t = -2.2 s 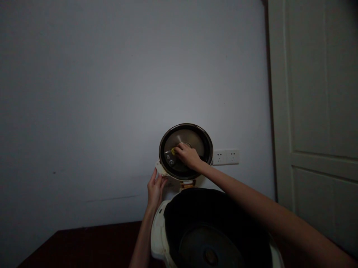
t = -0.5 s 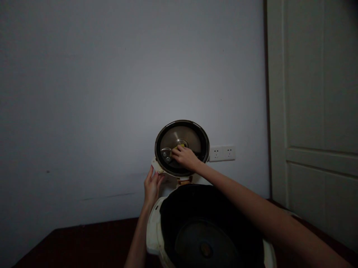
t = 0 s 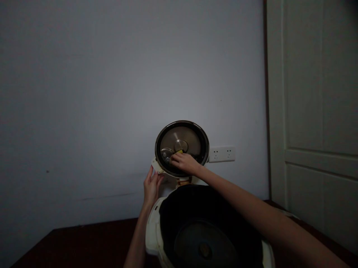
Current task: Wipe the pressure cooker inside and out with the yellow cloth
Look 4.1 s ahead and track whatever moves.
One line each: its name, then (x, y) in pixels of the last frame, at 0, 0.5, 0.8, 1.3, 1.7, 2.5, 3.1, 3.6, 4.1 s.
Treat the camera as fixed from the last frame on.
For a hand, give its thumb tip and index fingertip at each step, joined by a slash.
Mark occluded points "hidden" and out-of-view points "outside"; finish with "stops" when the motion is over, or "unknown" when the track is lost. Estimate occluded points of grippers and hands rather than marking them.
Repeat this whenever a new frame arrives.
yellow cloth with dark backing: (178, 154) (173, 156) (170, 158) (180, 152) (171, 158) (173, 140) (197, 149) (198, 149) (176, 153)
right hand: (174, 164)/(172, 163) (175, 160)/(171, 156) (172, 161)/(168, 158) (175, 161)/(170, 159) (172, 162)/(168, 159) (167, 147)/(162, 146) (192, 153)/(188, 151) (191, 151)/(187, 150) (177, 155)/(174, 154)

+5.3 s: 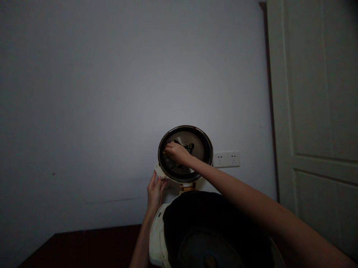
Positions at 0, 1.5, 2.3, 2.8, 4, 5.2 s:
yellow cloth with dark backing: (172, 148) (191, 158) (173, 161) (176, 161) (173, 148) (170, 163)
right hand: (168, 152)/(166, 153) (189, 163)/(188, 163) (170, 169)/(171, 169) (178, 164)/(176, 162) (169, 156)/(168, 157) (171, 168)/(169, 166)

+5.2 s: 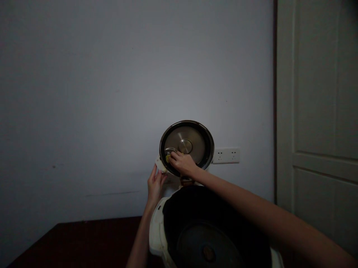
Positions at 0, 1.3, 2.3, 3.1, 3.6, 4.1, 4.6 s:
yellow cloth with dark backing: (171, 158) (175, 156) (180, 163) (162, 133) (182, 122) (208, 138) (205, 165)
right hand: (171, 162)/(169, 160) (173, 161)/(170, 158) (185, 170)/(175, 165) (165, 142)/(158, 141) (184, 126)/(176, 123) (210, 139)/(203, 134) (208, 170)/(201, 167)

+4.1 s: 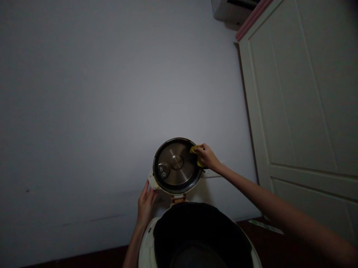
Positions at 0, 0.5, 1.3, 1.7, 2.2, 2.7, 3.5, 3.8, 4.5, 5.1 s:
yellow cloth with dark backing: (197, 153) (196, 181) (198, 176) (205, 167) (205, 169) (198, 179) (199, 177) (197, 179) (193, 185) (168, 184)
right hand: (199, 154)/(192, 150) (199, 186)/(193, 183) (200, 181)/(194, 181) (202, 176)/(199, 177) (201, 179)/(198, 180) (200, 182)/(196, 184) (199, 184)/(192, 182) unknown

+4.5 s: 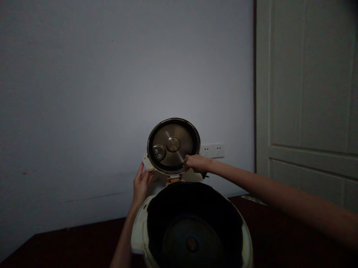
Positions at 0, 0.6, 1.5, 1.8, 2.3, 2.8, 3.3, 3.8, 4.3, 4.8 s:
yellow cloth with dark backing: (189, 166) (162, 165) (162, 166) (161, 172) (158, 139) (159, 166) (166, 131) (160, 161) (168, 132) (170, 132)
right hand: (192, 168)/(186, 171) (163, 161)/(152, 159) (161, 162)/(152, 161) (160, 169)/(149, 164) (159, 134)/(160, 128) (157, 159)/(149, 155) (167, 126)/(168, 123) (159, 156)/(153, 151) (162, 127)/(161, 125) (166, 123)/(165, 122)

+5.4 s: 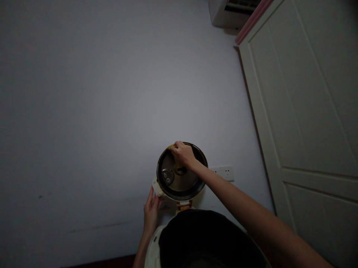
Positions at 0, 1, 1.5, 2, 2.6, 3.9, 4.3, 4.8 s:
yellow cloth with dark backing: (176, 156) (193, 162) (192, 155) (189, 155) (205, 170) (159, 175) (163, 184) (163, 186)
left hand: (158, 193)/(152, 186) (158, 193)/(153, 186) (158, 192)/(153, 186) (158, 193)/(152, 187) (158, 193)/(153, 186) (158, 193)/(153, 187) (163, 199)/(154, 186) (163, 200)/(153, 185)
right hand: (173, 150)/(172, 149) (189, 155)/(186, 154) (189, 148)/(187, 147) (186, 145)/(187, 146) (203, 159)/(204, 160) (164, 180)/(154, 178) (168, 189)/(159, 188) (162, 191)/(159, 189)

